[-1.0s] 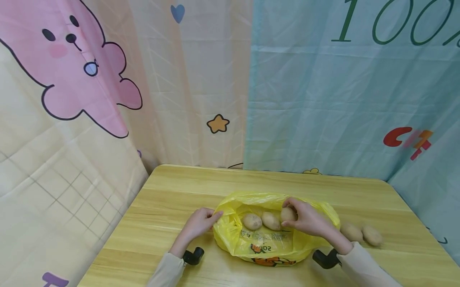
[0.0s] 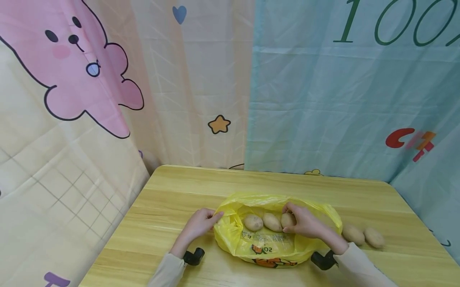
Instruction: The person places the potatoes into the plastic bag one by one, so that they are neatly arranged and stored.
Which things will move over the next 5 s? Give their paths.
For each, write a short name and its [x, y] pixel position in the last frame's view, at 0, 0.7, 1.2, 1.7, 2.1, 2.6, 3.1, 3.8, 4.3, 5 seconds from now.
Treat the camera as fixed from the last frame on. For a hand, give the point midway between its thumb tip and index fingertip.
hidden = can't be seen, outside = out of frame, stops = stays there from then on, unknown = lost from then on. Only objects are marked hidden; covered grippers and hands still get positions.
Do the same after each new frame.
right hand: [282, 223] [282, 224] [282, 223] [282, 222] [282, 221] [282, 220] [283, 219] [284, 220] [287, 218] [295, 212]

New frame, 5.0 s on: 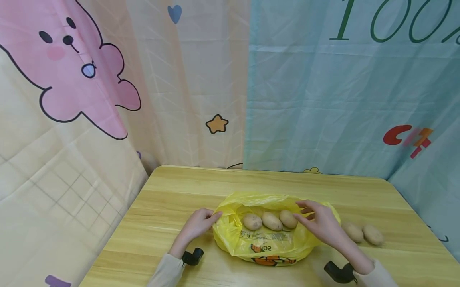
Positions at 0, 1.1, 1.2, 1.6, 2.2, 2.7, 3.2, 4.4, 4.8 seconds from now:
right hand: [294, 211] [321, 203] [325, 203] [334, 204] [345, 207] [348, 212] [346, 220] [346, 228] [345, 230]

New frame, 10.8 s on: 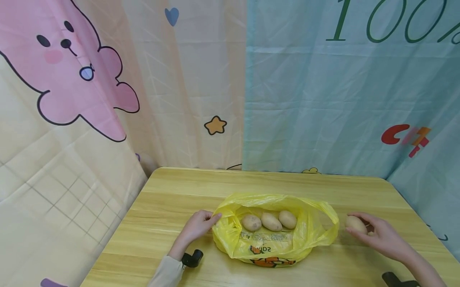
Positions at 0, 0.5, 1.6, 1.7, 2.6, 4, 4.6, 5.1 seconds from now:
potato: [356, 226] [357, 223] [354, 218] [353, 218] [344, 219] [330, 222] [321, 223] [307, 223]
right hand: [347, 222] [349, 218] [346, 214] [345, 214] [336, 216] [322, 219] [313, 221] [300, 223]

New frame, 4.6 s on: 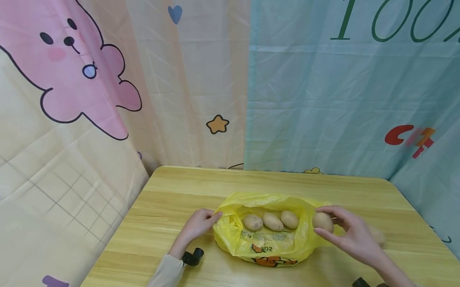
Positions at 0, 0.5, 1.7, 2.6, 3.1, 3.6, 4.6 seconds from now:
potato: [323, 223] [309, 223] [284, 225] [270, 228] [268, 232] [267, 233] [266, 235]
right hand: [315, 221] [302, 223] [277, 226] [264, 232] [262, 235] stops

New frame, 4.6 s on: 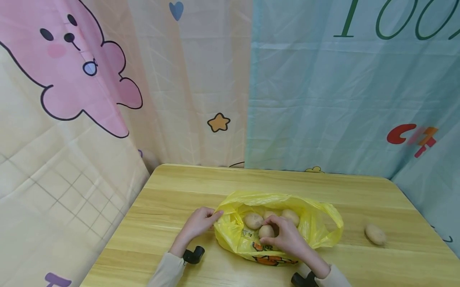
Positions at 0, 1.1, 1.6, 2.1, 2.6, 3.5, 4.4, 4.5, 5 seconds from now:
right hand: [260, 235] [263, 228] [264, 226] [267, 223] [273, 218] [289, 212] [311, 202] [313, 202] [323, 199]

